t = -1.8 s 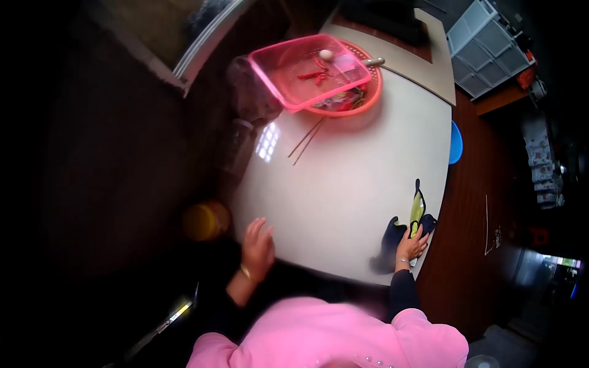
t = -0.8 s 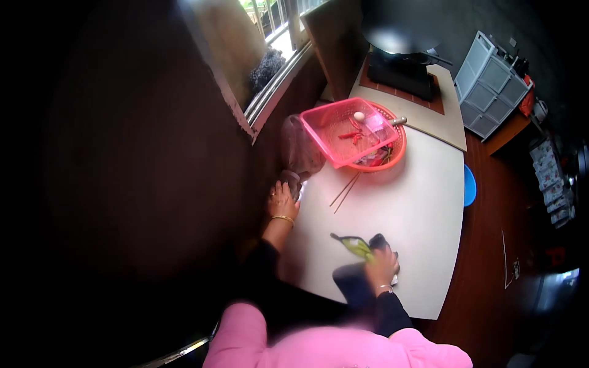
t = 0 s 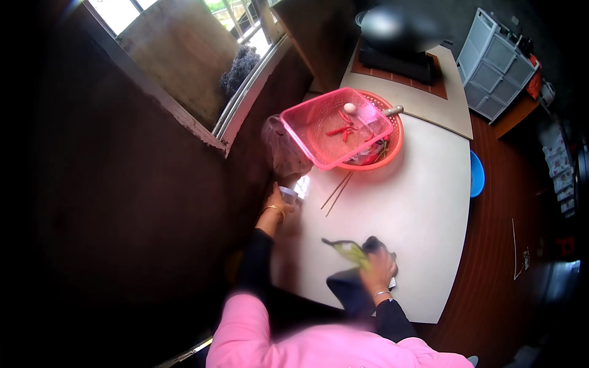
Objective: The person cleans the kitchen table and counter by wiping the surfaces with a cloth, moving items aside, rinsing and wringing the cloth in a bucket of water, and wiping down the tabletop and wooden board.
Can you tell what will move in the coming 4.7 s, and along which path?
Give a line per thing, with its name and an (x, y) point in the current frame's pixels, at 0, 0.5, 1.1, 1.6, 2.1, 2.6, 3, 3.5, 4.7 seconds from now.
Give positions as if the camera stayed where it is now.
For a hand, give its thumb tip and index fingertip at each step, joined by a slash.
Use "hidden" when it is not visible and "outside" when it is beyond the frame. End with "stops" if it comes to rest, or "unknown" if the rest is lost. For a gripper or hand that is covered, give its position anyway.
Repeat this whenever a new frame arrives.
navy and green cloth: (361, 269) (359, 269) (358, 274) (284, 236) (279, 241) (278, 229) (283, 241) (314, 295) (275, 289)
clear jar with white lid: (287, 198) (298, 172) stops
jar with yellow lid: (236, 265) (236, 265) (236, 265) (242, 262) (245, 269) (246, 277) (249, 273) (251, 257) (257, 228)
left hand: (294, 210)/(274, 185) (308, 184)/(277, 162) (267, 254)/(258, 236) (255, 271)/(227, 250) (256, 279)/(232, 258) (258, 288)/(234, 263) (261, 284)/(234, 260) (261, 260)/(233, 244) (243, 297)/(230, 287)
right hand: (362, 269)/(371, 254) (362, 270)/(370, 254) (354, 288)/(365, 261) (274, 234)/(276, 211) (272, 243)/(264, 227) (266, 218)/(271, 198) (272, 246)/(264, 233) (316, 308)/(308, 299) (269, 299)/(259, 290)

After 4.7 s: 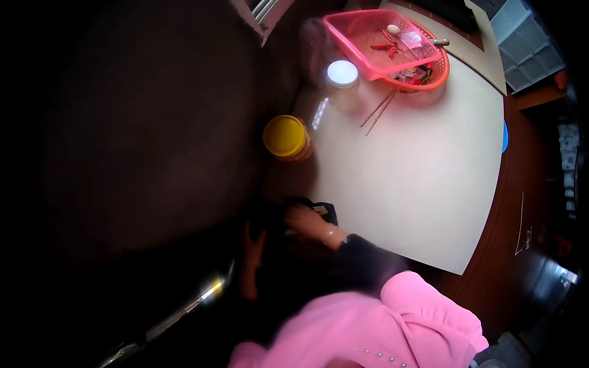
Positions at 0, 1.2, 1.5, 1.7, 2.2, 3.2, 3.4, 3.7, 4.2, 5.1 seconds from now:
navy and green cloth: (304, 221) (349, 183) (347, 148) (340, 135) (388, 197) (370, 145) (351, 164) (334, 141) (362, 211) (448, 231)
pair of wooden chopsticks: (378, 111) (378, 111) (378, 111) (378, 111) (378, 111) (337, 169) (309, 192) (305, 211) (321, 176) (323, 153)
left hand: (264, 231)/(247, 220) (369, 196)/(363, 173) (349, 137)/(341, 118) (332, 120)/(323, 109) (405, 206)/(405, 186) (328, 197)/(325, 190) (310, 219)/(305, 209) (299, 238)/(296, 227) (308, 208)/(306, 193) (354, 202)/(354, 184)
right hand: (295, 234)/(284, 222) (348, 197)/(344, 173) (334, 144)/(329, 127) (323, 128)/(316, 116) (389, 204)/(388, 185) (362, 146)/(363, 117) (344, 175)/(333, 152) (320, 139)/(309, 108) (364, 227)/(352, 210) (444, 235)/(461, 226)

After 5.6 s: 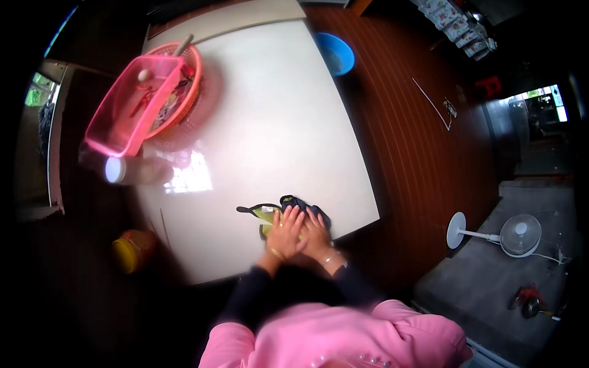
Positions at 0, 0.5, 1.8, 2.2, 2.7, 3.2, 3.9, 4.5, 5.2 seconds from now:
navy and green cloth: (290, 219) (321, 128) (327, 131) (305, 95) (320, 174) (339, 179) (296, 55) (272, 34) (300, 34)
left hand: (307, 238)/(301, 212) (328, 123)/(322, 102) (335, 127)/(328, 109) (300, 84)/(289, 74) (315, 176)/(295, 171) (344, 179)/(325, 170) (300, 55)/(286, 45) (272, 30)/(261, 23) (311, 33)/(300, 32)
right hand: (294, 234)/(295, 217) (323, 120)/(319, 112) (334, 128)/(329, 116) (300, 84)/(294, 75) (318, 171)/(307, 165) (344, 179)/(334, 171) (301, 55)/(292, 48) (272, 33)/(265, 27) (311, 34)/(305, 30)

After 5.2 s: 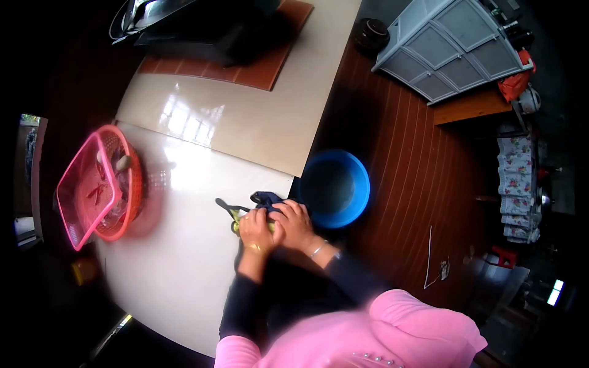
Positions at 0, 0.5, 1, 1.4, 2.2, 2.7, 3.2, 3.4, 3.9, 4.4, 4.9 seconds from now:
navy and green cloth: (260, 216) (344, 187) (326, 192) (326, 189) (339, 197) (347, 199) (358, 198) (360, 199) (354, 200) (355, 215) (422, 168)
left hand: (277, 221)/(266, 210) (340, 174)/(338, 174) (328, 209)/(318, 192) (324, 197)/(316, 189) (329, 188)/(336, 185) (352, 197)/(352, 197) (343, 198)/(362, 201) (359, 205)/(364, 205) (363, 207)/(358, 208) (366, 221)/(352, 220) (404, 163)/(398, 162)
right hand: (274, 226)/(272, 213) (343, 196)/(345, 179) (337, 195)/(332, 181) (327, 200)/(331, 184) (344, 188)/(345, 187) (341, 194)/(337, 179) (364, 183)/(351, 176) (351, 192)/(350, 186) (346, 192)/(346, 187) (348, 202)/(350, 193) (443, 151)/(433, 156)

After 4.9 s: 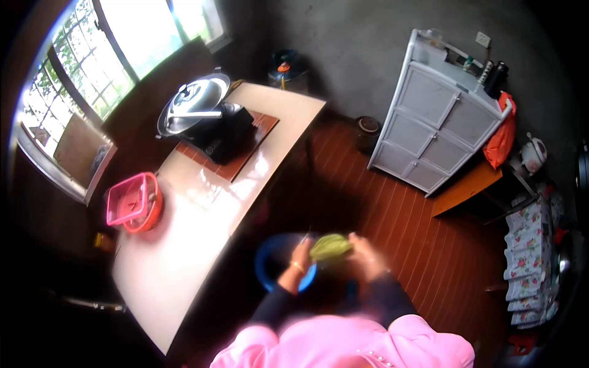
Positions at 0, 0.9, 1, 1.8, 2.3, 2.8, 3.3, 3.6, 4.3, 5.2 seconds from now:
navy and green cloth: (329, 248) (221, 197) (224, 188) (299, 113) (288, 105) (273, 105) (246, 92) (277, 102) (266, 109) (242, 97)
left hand: (309, 241)/(310, 242) (213, 187)/(213, 191) (222, 182)/(221, 188) (290, 115)/(283, 116) (274, 140)/(261, 142) (277, 142)/(262, 144) (277, 143)/(262, 143) (279, 136)/(264, 139) (277, 135)/(264, 139) (282, 118)/(274, 124)
right hand: (349, 233)/(347, 239) (382, 198)/(381, 201) (380, 192)/(380, 192) (305, 106)/(305, 97) (284, 101)/(280, 96) (279, 111)/(268, 106) (245, 98)/(243, 95) (283, 102)/(275, 104) (275, 107)/(269, 111) (247, 95)/(241, 97)

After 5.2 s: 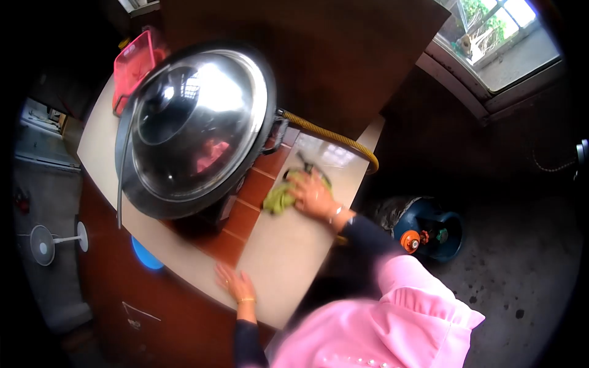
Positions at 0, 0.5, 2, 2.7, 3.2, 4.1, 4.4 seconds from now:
navy and green cloth: (291, 190) (376, 178) hidden (381, 117) (374, 154) (344, 40) (309, 20)
left hand: (243, 273)/(224, 263) (309, 221)/(281, 211) (314, 209)/(280, 198) (319, 204)/(283, 195) stops
right hand: (297, 201)/(288, 190) (381, 182)/(377, 169) (330, 94)/(324, 90) (391, 127)/(387, 116) (389, 170)/(383, 165) (351, 39)/(342, 19) (330, 46)/(321, 31)

